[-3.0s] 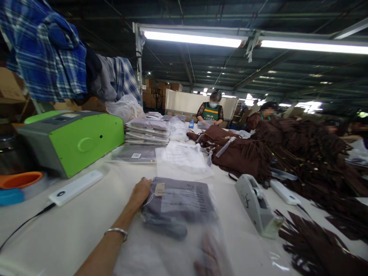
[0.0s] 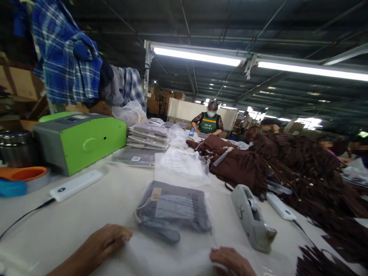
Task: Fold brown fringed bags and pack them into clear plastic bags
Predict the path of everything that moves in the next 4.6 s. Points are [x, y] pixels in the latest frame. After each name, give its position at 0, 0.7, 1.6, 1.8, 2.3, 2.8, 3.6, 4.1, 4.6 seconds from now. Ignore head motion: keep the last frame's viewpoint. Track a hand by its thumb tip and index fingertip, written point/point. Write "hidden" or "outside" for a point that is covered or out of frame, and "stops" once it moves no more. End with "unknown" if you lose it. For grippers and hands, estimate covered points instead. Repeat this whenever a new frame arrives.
left hand: [124, 238]/[129, 238] [141, 198]/[139, 202] [177, 245]/[182, 214] [175, 237]/[182, 214] [173, 233]/[181, 214] [177, 237]/[182, 214] [179, 248]/[181, 215] [184, 247]/[182, 211] [174, 230]/[175, 214]
right hand: [218, 263]/[211, 256] [212, 222]/[214, 230] [219, 226]/[222, 232] [258, 220]/[259, 222] [264, 210]/[264, 218] [273, 246]/[281, 261] [190, 217]/[189, 206] [243, 192]/[245, 192] [259, 209]/[261, 217]

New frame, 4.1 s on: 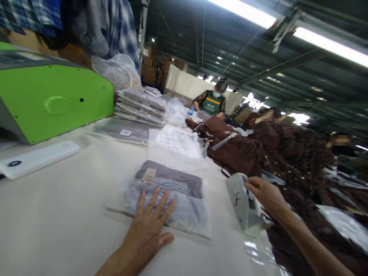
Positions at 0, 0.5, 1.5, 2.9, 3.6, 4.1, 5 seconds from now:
folded brown bag in clear plastic bag: [168, 197] [163, 194] [169, 200] [168, 199] [163, 192] [144, 184] [128, 129]
left hand: [175, 238]/[176, 201] [165, 218]/[167, 202] [171, 227]/[168, 202] [162, 213]/[160, 188] [138, 180]/[137, 168] [126, 177]/[125, 175] [79, 153]/[75, 140]
right hand: [242, 183]/[242, 183] [256, 202]/[255, 207] [214, 220]/[220, 225] [153, 169]/[155, 157] [166, 177]/[167, 171] unknown

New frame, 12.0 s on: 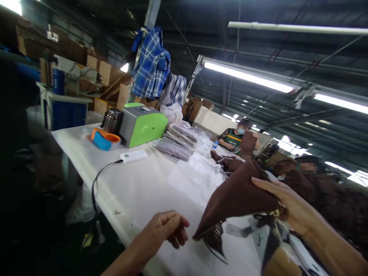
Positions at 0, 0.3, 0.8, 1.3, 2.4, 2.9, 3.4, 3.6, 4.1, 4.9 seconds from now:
brown fringed bag with tag and wrapped strap: [241, 195] [283, 220] [206, 221] [200, 221] [181, 226] [181, 226] [181, 226] [193, 259] [200, 253] [197, 237]
stack of empty clear plastic bags: [197, 176] [197, 176] [197, 176] [197, 176] [202, 173] [207, 172] stops
left hand: [180, 215]/[187, 228] [176, 206]/[181, 214] [166, 215]/[170, 207] [190, 232]/[190, 239] [179, 165]/[176, 163] [195, 155]/[193, 156] [190, 171]/[192, 170] [173, 181]/[174, 181] [166, 202]/[167, 196] [164, 186]/[160, 183]
right hand: [254, 183]/[252, 180] [288, 188]/[287, 193] [195, 192]/[190, 191] [204, 217]/[205, 205] [212, 192]/[212, 189] [223, 181]/[224, 185] [219, 189]/[221, 180] [192, 237]/[191, 212] [182, 255]/[186, 221] [185, 243]/[187, 213]

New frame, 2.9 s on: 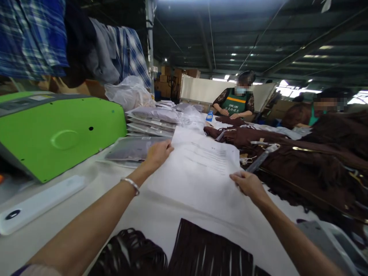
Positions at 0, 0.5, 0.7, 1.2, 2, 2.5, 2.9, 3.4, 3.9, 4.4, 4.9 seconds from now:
brown fringed bag with tag and wrapped strap: [184, 264] [184, 264] outside outside [209, 273] [203, 274] outside outside outside [215, 275] outside
left hand: [171, 151]/[170, 153] [163, 190]/[167, 186] [109, 253]/[119, 243] outside [92, 269]/[90, 258] [100, 259]/[96, 262] [88, 274]/outside outside outside outside outside
right hand: [229, 177]/[233, 183] [225, 227]/[224, 195] outside unknown

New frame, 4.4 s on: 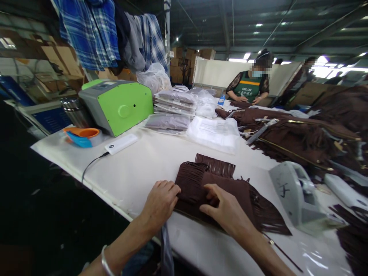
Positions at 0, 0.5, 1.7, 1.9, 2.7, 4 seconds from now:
left hand: [174, 196]/[180, 195] [180, 196]/[186, 193] [198, 190]/[195, 167] [208, 186]/[203, 168] [265, 186]/[264, 183] [241, 174]/[244, 181]
right hand: [205, 204]/[203, 187] [199, 193]/[201, 184] [259, 221]/[252, 211] [295, 231]/[289, 221] [287, 220]/[288, 224] [262, 240]/[258, 239]

